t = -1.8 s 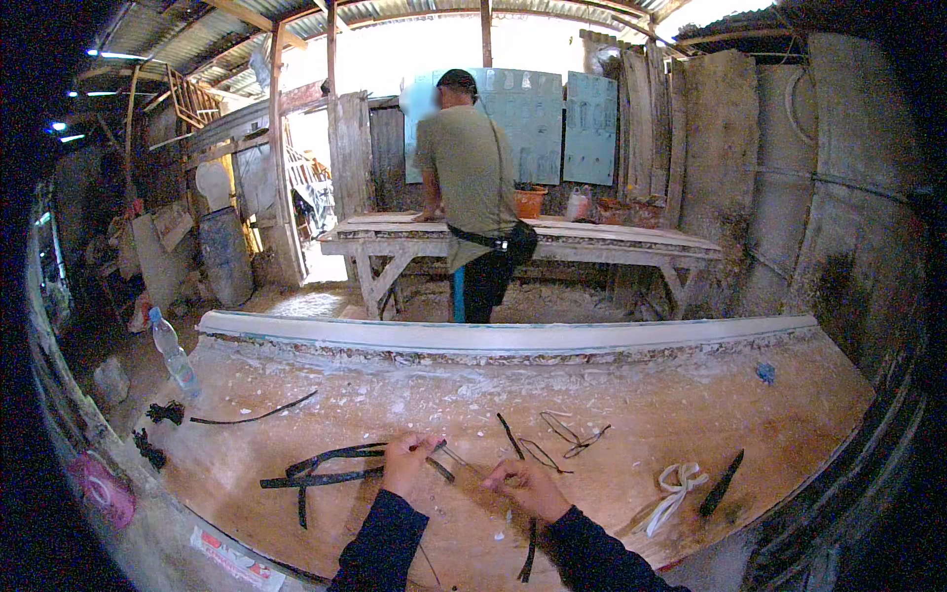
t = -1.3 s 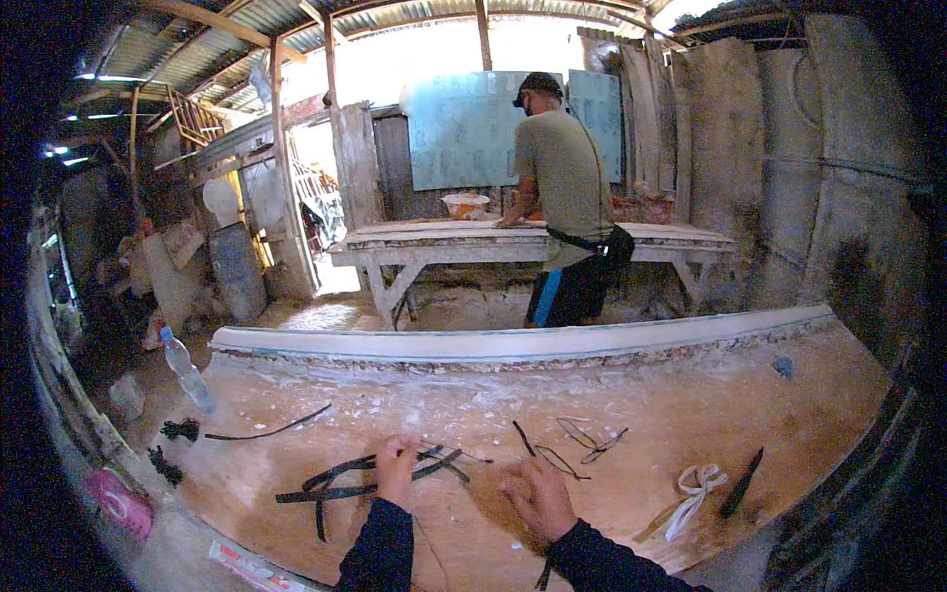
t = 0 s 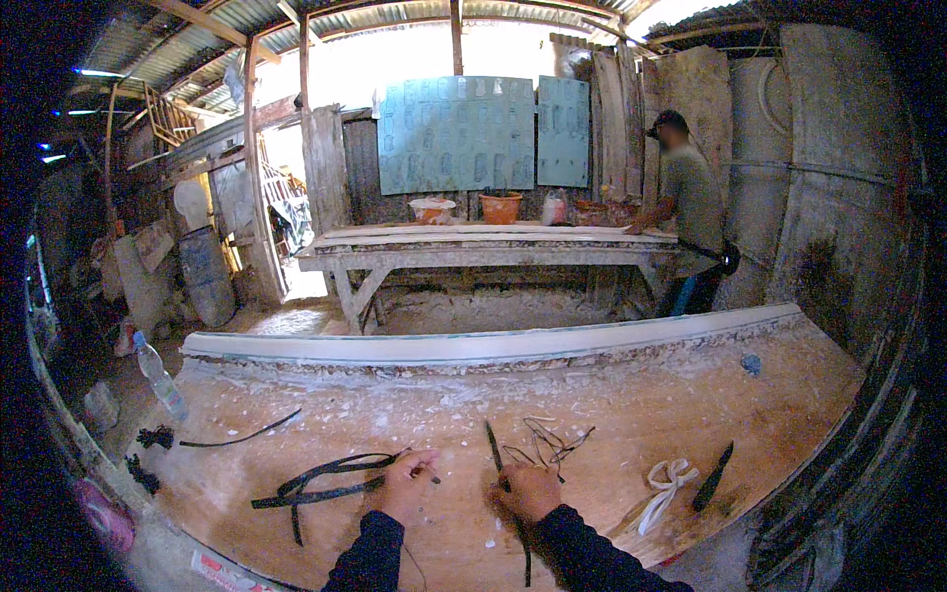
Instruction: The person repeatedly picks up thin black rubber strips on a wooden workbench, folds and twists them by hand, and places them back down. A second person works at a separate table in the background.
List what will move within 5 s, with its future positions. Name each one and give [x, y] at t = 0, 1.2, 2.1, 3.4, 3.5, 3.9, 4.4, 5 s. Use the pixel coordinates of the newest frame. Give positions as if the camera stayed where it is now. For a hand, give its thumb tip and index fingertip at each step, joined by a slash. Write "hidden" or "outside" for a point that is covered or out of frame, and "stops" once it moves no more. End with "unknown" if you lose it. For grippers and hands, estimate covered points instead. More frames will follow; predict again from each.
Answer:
flat black rubber strip: [503, 480] [460, 460] [488, 435] [459, 456] [462, 456] [468, 456] [461, 459] [498, 483]
left hand: [436, 466]/[438, 457] [388, 454]/[393, 441] [400, 458]/[402, 452] [464, 481]/[466, 480] [464, 482]/[464, 479] [465, 482]/[468, 483] [468, 483]/[469, 484] [487, 508]/[485, 513]
right hand: [495, 488]/[508, 478] [492, 476]/[495, 489] [557, 427]/[544, 428] [475, 487]/[476, 486] [475, 489]/[477, 488] [476, 488]/[478, 487] [475, 488]/[477, 481] [519, 457]/[511, 434]

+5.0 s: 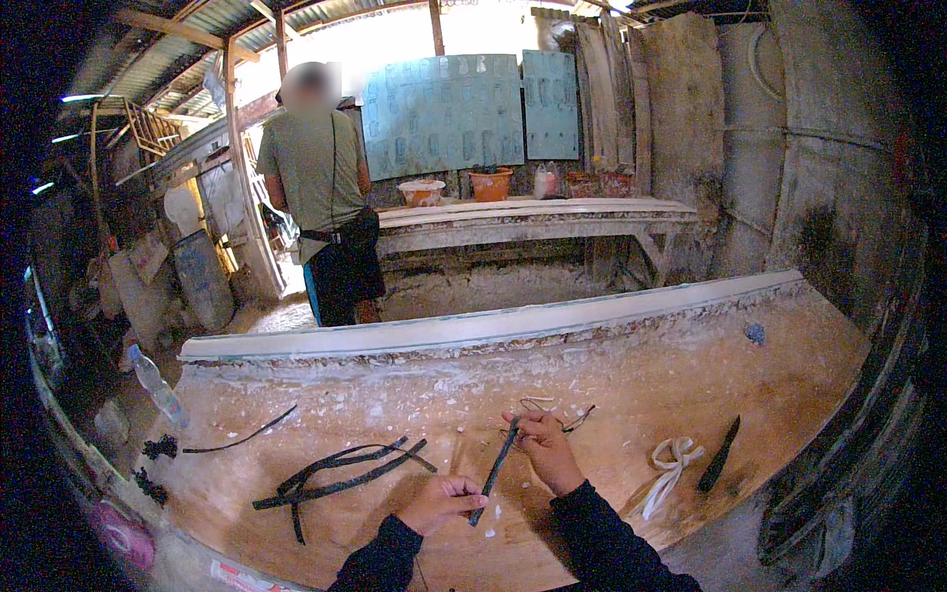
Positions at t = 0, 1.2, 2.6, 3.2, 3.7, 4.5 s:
flat black rubber strip: [494, 471] [422, 447] [461, 449] [479, 431] [475, 467] [471, 471]
left hand: [486, 496]/[485, 501] [466, 469]/[468, 470] [474, 480]/[465, 479] [461, 470]/[457, 467] [456, 471]/[450, 466] [473, 478]/[460, 467]
right hand: [517, 441]/[507, 417] [481, 465]/[484, 462] [482, 466]/[477, 471] [481, 476]/[475, 468] [481, 487]/[470, 479] [478, 468]/[477, 468]

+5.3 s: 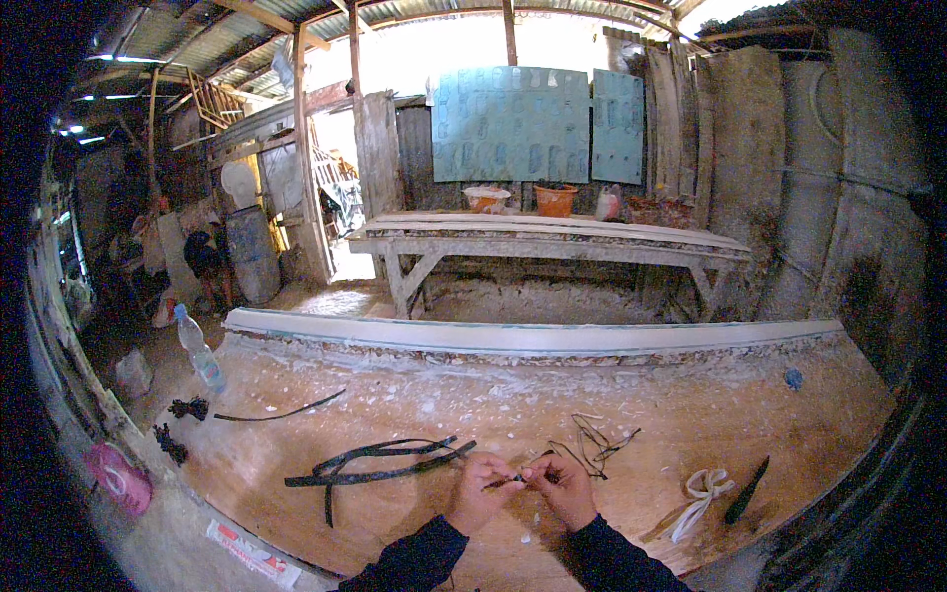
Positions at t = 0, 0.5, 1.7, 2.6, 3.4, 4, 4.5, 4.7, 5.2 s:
left hand: [519, 484]/[501, 463] [512, 478]/[493, 453] [513, 486]/[510, 478] [512, 477]/[508, 470] [511, 480]/[511, 474] [509, 475]/[511, 469] [516, 482]/[517, 471] [513, 480]/[517, 474] [507, 474]/[510, 475]

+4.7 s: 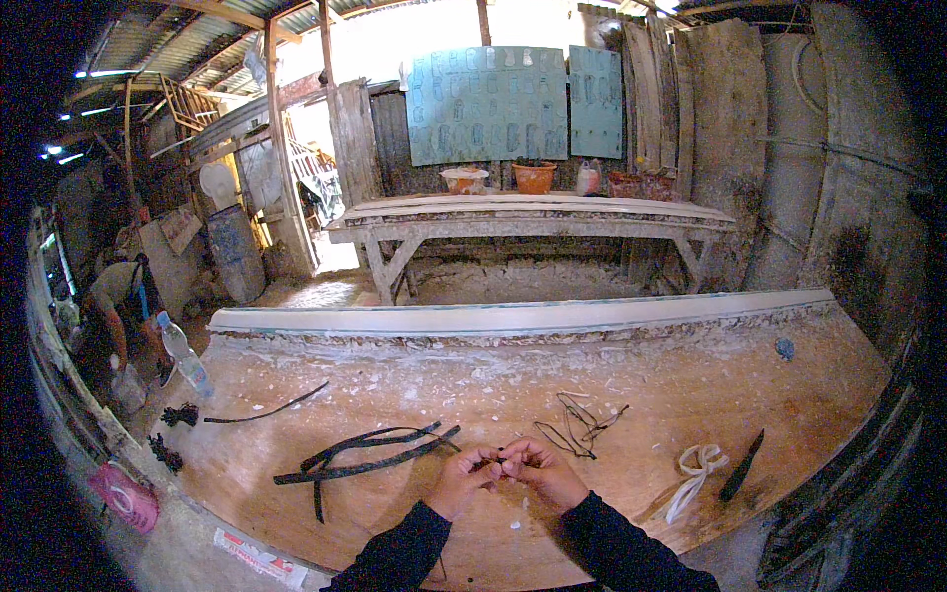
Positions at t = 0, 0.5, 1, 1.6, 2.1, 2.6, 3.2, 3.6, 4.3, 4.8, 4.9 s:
flat black rubber strip: [500, 457] [500, 463] [508, 463] [504, 476] [503, 469] [495, 438] [524, 442] [510, 450] [493, 474] [509, 464] [512, 464]
left hand: [500, 465]/[504, 459] [493, 459]/[496, 460] [495, 462]/[498, 453] [485, 474]/[493, 468] [502, 471]/[499, 449] [496, 466]/[498, 446] [502, 478]/[511, 452] [489, 466]/[497, 446] [486, 453]/[489, 448] [494, 461]/[484, 433] [500, 463]/[493, 433]
right hand: [506, 466]/[505, 459] [506, 462]/[512, 451] [515, 462]/[528, 453] [503, 474]/[517, 468] [518, 460]/[531, 458] [506, 461]/[516, 428] [518, 456]/[514, 445] [532, 451]/[519, 431] [520, 477]/[503, 483] [518, 460]/[520, 449] [521, 453]/[530, 435]

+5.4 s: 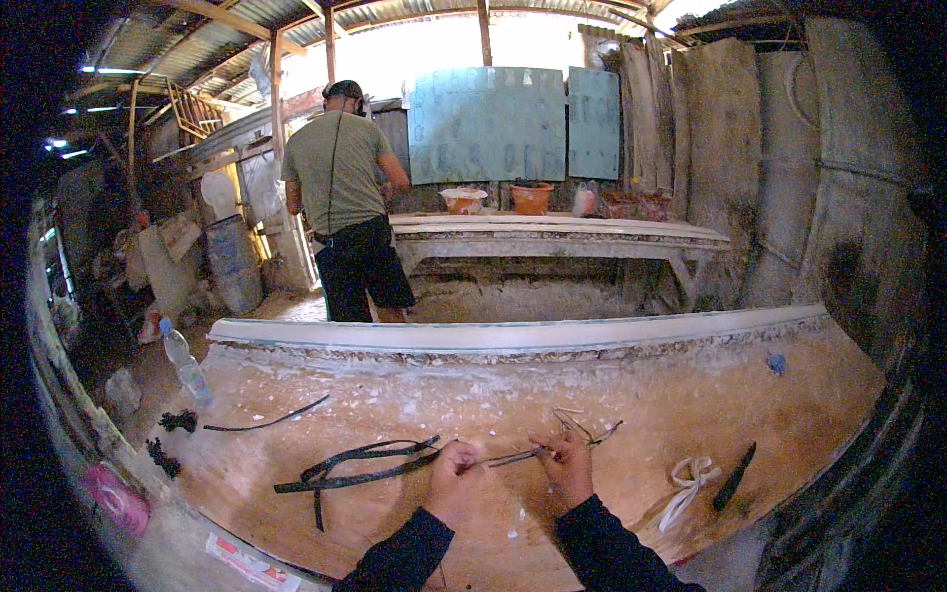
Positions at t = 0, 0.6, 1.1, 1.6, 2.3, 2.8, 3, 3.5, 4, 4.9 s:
flat black rubber strip: [511, 457] [493, 476] [538, 479] [484, 459] [521, 480] [481, 456] [475, 477] [500, 469] [531, 472] [501, 464]
left hand: [488, 465]/[474, 450] [484, 458]/[476, 457] [528, 517]/[513, 511] [455, 444]/[451, 441] [507, 508]/[505, 502] [459, 443]/[451, 442] [458, 443]/[454, 442] [481, 463]/[479, 459] [512, 506]/[504, 502] [487, 467]/[483, 464]
right hand: [540, 455]/[538, 443] [504, 497]/[502, 491] [545, 445]/[551, 446] [508, 483]/[507, 477] [531, 457]/[533, 449] [514, 477]/[508, 473] [499, 498]/[486, 499] [514, 494]/[514, 485] [545, 445]/[552, 440] [515, 479]/[524, 478]

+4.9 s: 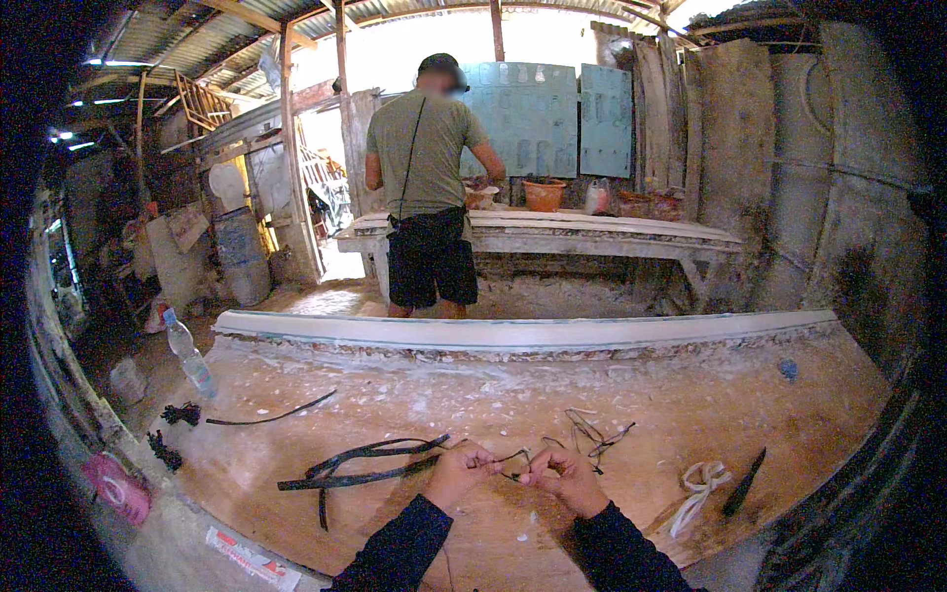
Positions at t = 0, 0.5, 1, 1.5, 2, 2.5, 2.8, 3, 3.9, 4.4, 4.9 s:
flat black rubber strip: [512, 465] [526, 460] [493, 482] [515, 461] [548, 476] [485, 458] [485, 480] [505, 464] [500, 452] [493, 472] [532, 478]
left hand: [497, 467]/[493, 464] [506, 472]/[493, 472] [473, 451]/[472, 446] [498, 467]/[492, 465] [544, 508]/[531, 506] [467, 444]/[463, 444] [468, 450]/[469, 447] [491, 467]/[492, 465] [472, 447]/[467, 447] [475, 453]/[474, 451] [520, 489]/[520, 485]
right hand: [526, 481]/[536, 479] [548, 452]/[555, 446] [509, 511]/[500, 501] [529, 474]/[536, 472] [562, 449]/[561, 441] [514, 497]/[509, 492] [498, 510]/[491, 501] [518, 485]/[523, 483] [527, 467]/[528, 464] [508, 500]/[504, 493] [537, 462]/[547, 462]

